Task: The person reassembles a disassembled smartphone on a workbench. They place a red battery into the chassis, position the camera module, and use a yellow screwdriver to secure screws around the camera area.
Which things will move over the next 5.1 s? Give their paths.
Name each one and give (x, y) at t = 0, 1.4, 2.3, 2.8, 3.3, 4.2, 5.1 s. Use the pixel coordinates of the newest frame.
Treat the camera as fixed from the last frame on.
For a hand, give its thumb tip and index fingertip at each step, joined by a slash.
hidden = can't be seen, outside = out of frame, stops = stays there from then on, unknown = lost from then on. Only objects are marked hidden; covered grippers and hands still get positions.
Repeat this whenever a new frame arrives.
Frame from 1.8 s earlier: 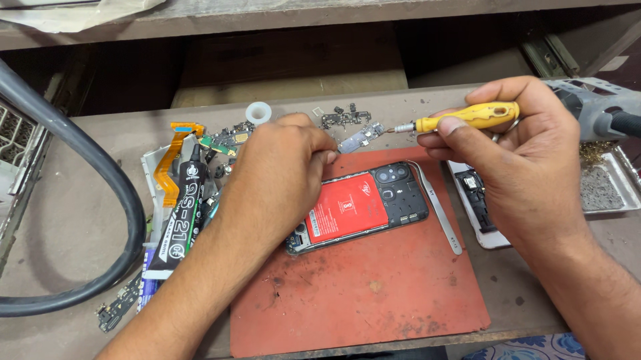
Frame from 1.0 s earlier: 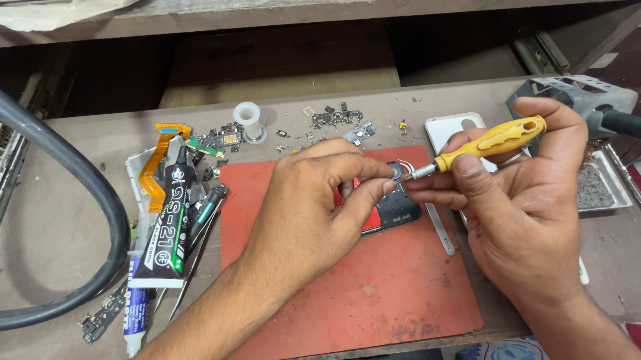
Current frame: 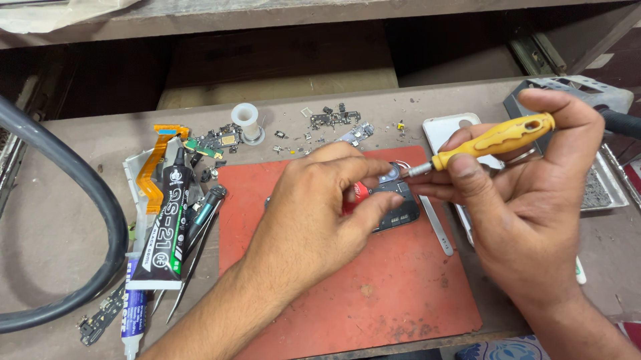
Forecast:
yellow screwdriver: (481, 146) (443, 112) (420, 122) (420, 119) (426, 121) (426, 120) (422, 116)
left hand: (392, 201)/(388, 173) (355, 228)/(354, 188) stops
right hand: (455, 156)/(518, 98) (433, 129)/(471, 61) (442, 120)/(432, 73) (434, 102)/(436, 75) (450, 85)/(445, 73) (446, 94)/(446, 72) (440, 97)/(445, 71)

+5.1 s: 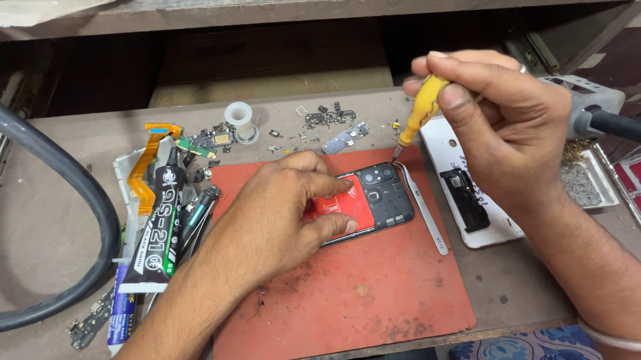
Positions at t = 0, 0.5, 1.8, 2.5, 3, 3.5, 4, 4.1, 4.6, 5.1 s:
yellow screwdriver: (419, 113) (426, 117) (430, 111) (430, 109) (430, 104) (432, 107) (432, 110) (436, 105) (432, 104) (431, 111)
right hand: (437, 94)/(441, 68) (440, 90)/(445, 63) (459, 78)/(449, 54) (450, 85)/(447, 57) (456, 85)/(446, 58) (448, 80)/(444, 56) (441, 90)/(442, 58) (454, 78)/(444, 55) (452, 86)/(444, 54) (439, 88)/(443, 57)

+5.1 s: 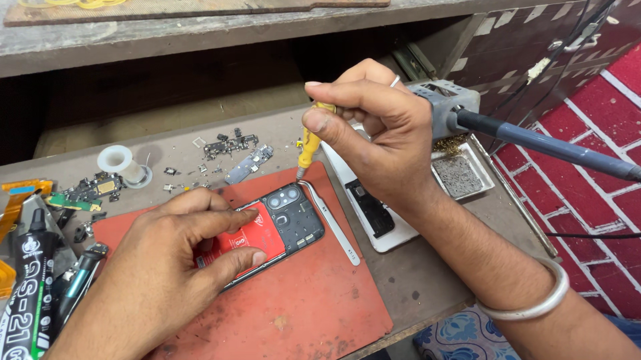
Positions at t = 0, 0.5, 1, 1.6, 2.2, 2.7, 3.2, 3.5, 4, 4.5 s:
yellow screwdriver: (311, 141) (305, 138) (305, 148) (285, 163) (294, 156) (308, 150) (302, 148) (306, 148) (306, 156) (312, 143)
left hand: (252, 260)/(251, 215) (254, 261)/(252, 216) (253, 259)/(252, 214) (251, 262)/(250, 218) (259, 264)/(252, 221) (256, 263)/(253, 217) (259, 262)/(254, 218) (259, 264)/(254, 218) (260, 263)/(255, 217) (263, 273)/(260, 216)
right hand: (313, 119)/(310, 91) (323, 120)/(306, 94) (308, 130)/(303, 110) (294, 163)/(276, 146) (295, 147)/(286, 127) (302, 144)/(307, 115) (314, 134)/(309, 110) (318, 125)/(312, 107) (313, 131)/(313, 115) (307, 144)/(307, 101)

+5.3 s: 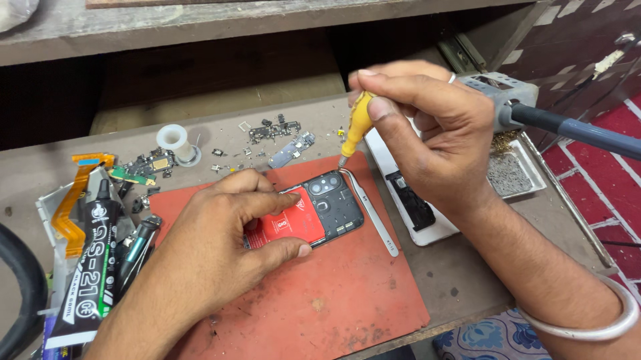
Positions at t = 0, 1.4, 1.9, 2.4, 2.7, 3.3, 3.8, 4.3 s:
yellow screwdriver: (357, 127) (355, 127) (358, 123) (356, 132) (356, 138) (302, 131) (303, 136) (314, 135)
left hand: (300, 252)/(297, 201) (298, 261)/(296, 203) (302, 262)/(296, 203) (301, 263)/(295, 201) (300, 263)/(294, 203) (144, 160)/(153, 148) (180, 185)/(180, 170) (230, 192)/(236, 175)
right hand: (382, 111)/(371, 91) (377, 102)/(368, 78) (381, 103)/(369, 74) (363, 113)/(363, 80) (363, 115)/(365, 87) (304, 140)/(319, 99) (294, 140)/(295, 119) (307, 138)/(307, 112)

